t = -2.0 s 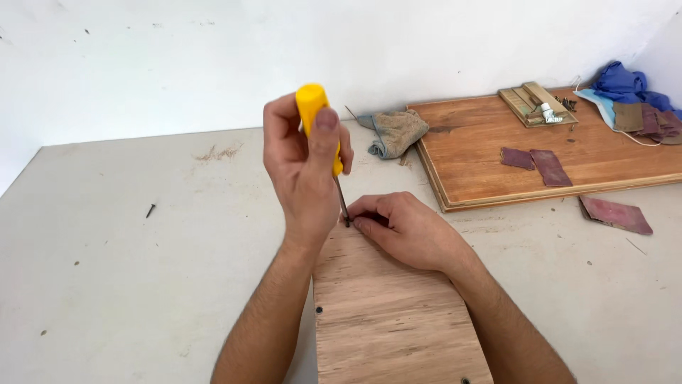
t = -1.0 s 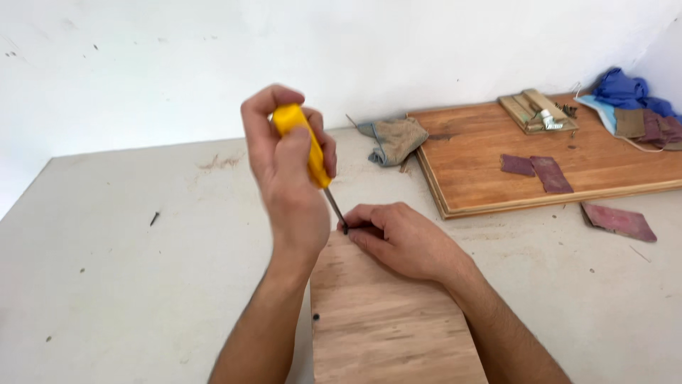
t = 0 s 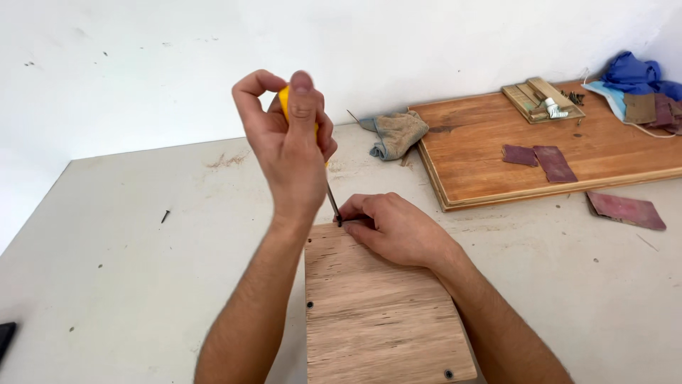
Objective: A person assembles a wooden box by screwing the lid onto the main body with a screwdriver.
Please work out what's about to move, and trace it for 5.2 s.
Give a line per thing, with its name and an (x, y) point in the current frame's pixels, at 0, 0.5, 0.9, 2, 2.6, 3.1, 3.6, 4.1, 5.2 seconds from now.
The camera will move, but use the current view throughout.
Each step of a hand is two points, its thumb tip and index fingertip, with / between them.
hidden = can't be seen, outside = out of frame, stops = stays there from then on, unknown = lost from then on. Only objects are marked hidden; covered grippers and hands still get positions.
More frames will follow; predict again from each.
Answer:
yellow-handled screwdriver: (317, 160) (321, 159) (330, 151) (323, 155) (325, 172) (343, 153) (328, 143) (317, 144) (338, 147)
left hand: (294, 78)/(287, 88) (306, 73)/(329, 90) (342, 91)/(319, 98) (323, 70)/(322, 84) (305, 89)/(357, 86) (340, 75)/(359, 100) (308, 69)/(329, 89) (287, 77)/(318, 83) (333, 73)/(361, 106)

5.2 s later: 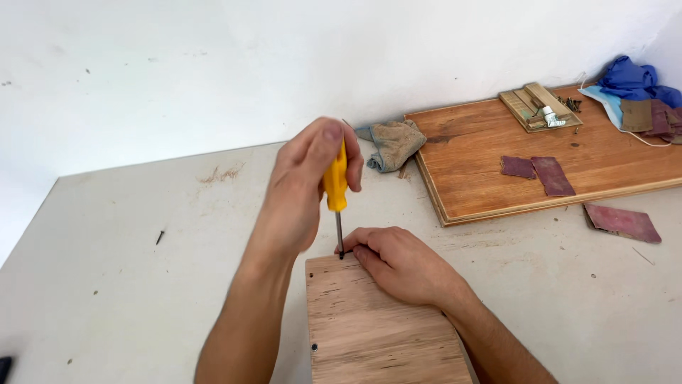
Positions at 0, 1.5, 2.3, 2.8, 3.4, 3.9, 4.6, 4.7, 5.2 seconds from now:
yellow-handled screwdriver: (336, 195) (326, 197) (330, 208) (344, 205) (361, 229) (242, 305) (291, 325) stops
left hand: (329, 122)/(359, 150) (320, 122)/(356, 146) (323, 124)/(334, 150) (319, 127)/(352, 164) (375, 170)/(385, 203) (253, 226)/(264, 220) (248, 254)/(245, 244) (187, 243)/(188, 234) (153, 240)/(160, 241)
right hand: (355, 245)/(338, 248) (352, 257)/(339, 248) (351, 259)/(341, 251) (350, 260)/(342, 252) (347, 260)/(343, 252) (359, 252)/(339, 242) (405, 247)/(404, 253) (410, 242)/(398, 236) (441, 217)/(422, 207)

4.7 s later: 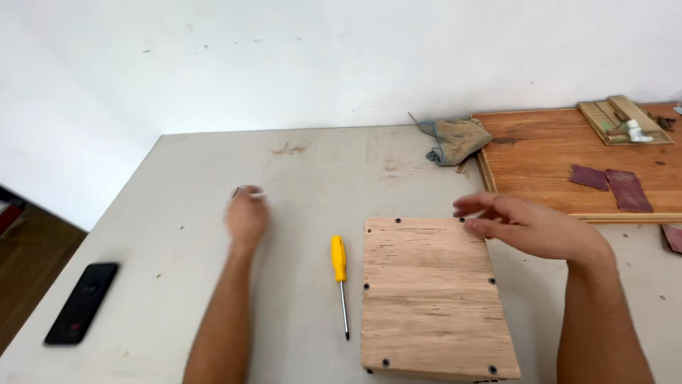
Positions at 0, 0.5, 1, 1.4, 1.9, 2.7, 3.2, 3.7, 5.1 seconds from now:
yellow-handled screwdriver: (341, 282) (341, 282) (341, 282) (341, 282) (341, 282) (318, 158) (325, 161) (324, 160) (338, 160)
black screw: (234, 192) (230, 197) (354, 224) (372, 229) stops
left hand: (259, 204)/(259, 197) (230, 199)/(234, 201) (353, 230)/(354, 227) (370, 233)/(372, 235) (361, 226)/(369, 216) (319, 136)/(312, 103) (330, 135)/(327, 109) (321, 137)/(325, 114) (366, 139)/(352, 121)
right hand: (469, 221)/(457, 217) (504, 201)/(485, 191) (432, 221)/(420, 211) (409, 231)/(399, 227) (410, 229)/(401, 225) (375, 228)/(366, 229) (377, 233)/(366, 228) (378, 232)/(367, 231) (369, 218)/(366, 222)

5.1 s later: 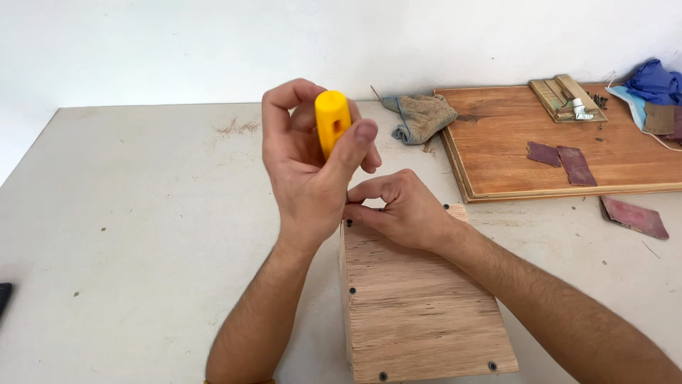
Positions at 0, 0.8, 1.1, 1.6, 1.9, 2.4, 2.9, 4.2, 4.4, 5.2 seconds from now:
yellow-handled screwdriver: (339, 158) (343, 165) (340, 168) (360, 166) (347, 168) (383, 161) (360, 157) (371, 172) (359, 164) (287, 178)
left hand: (356, 122)/(332, 96) (362, 126)/(359, 97) (345, 127)/(342, 114) (379, 128)/(371, 104) (392, 136)/(357, 121) (404, 135)/(400, 116) (379, 120)/(378, 100) (393, 161)/(400, 119) (378, 137)/(376, 102) (236, 117)/(270, 104)
right hand: (343, 210)/(340, 214) (349, 209)/(344, 201) (355, 213)/(347, 211) (361, 210)/(354, 210) (360, 210)/(356, 213) (360, 206)/(363, 215) (349, 204)/(344, 212) (347, 214)/(363, 223) (345, 215)/(363, 221) (343, 221)/(346, 217)

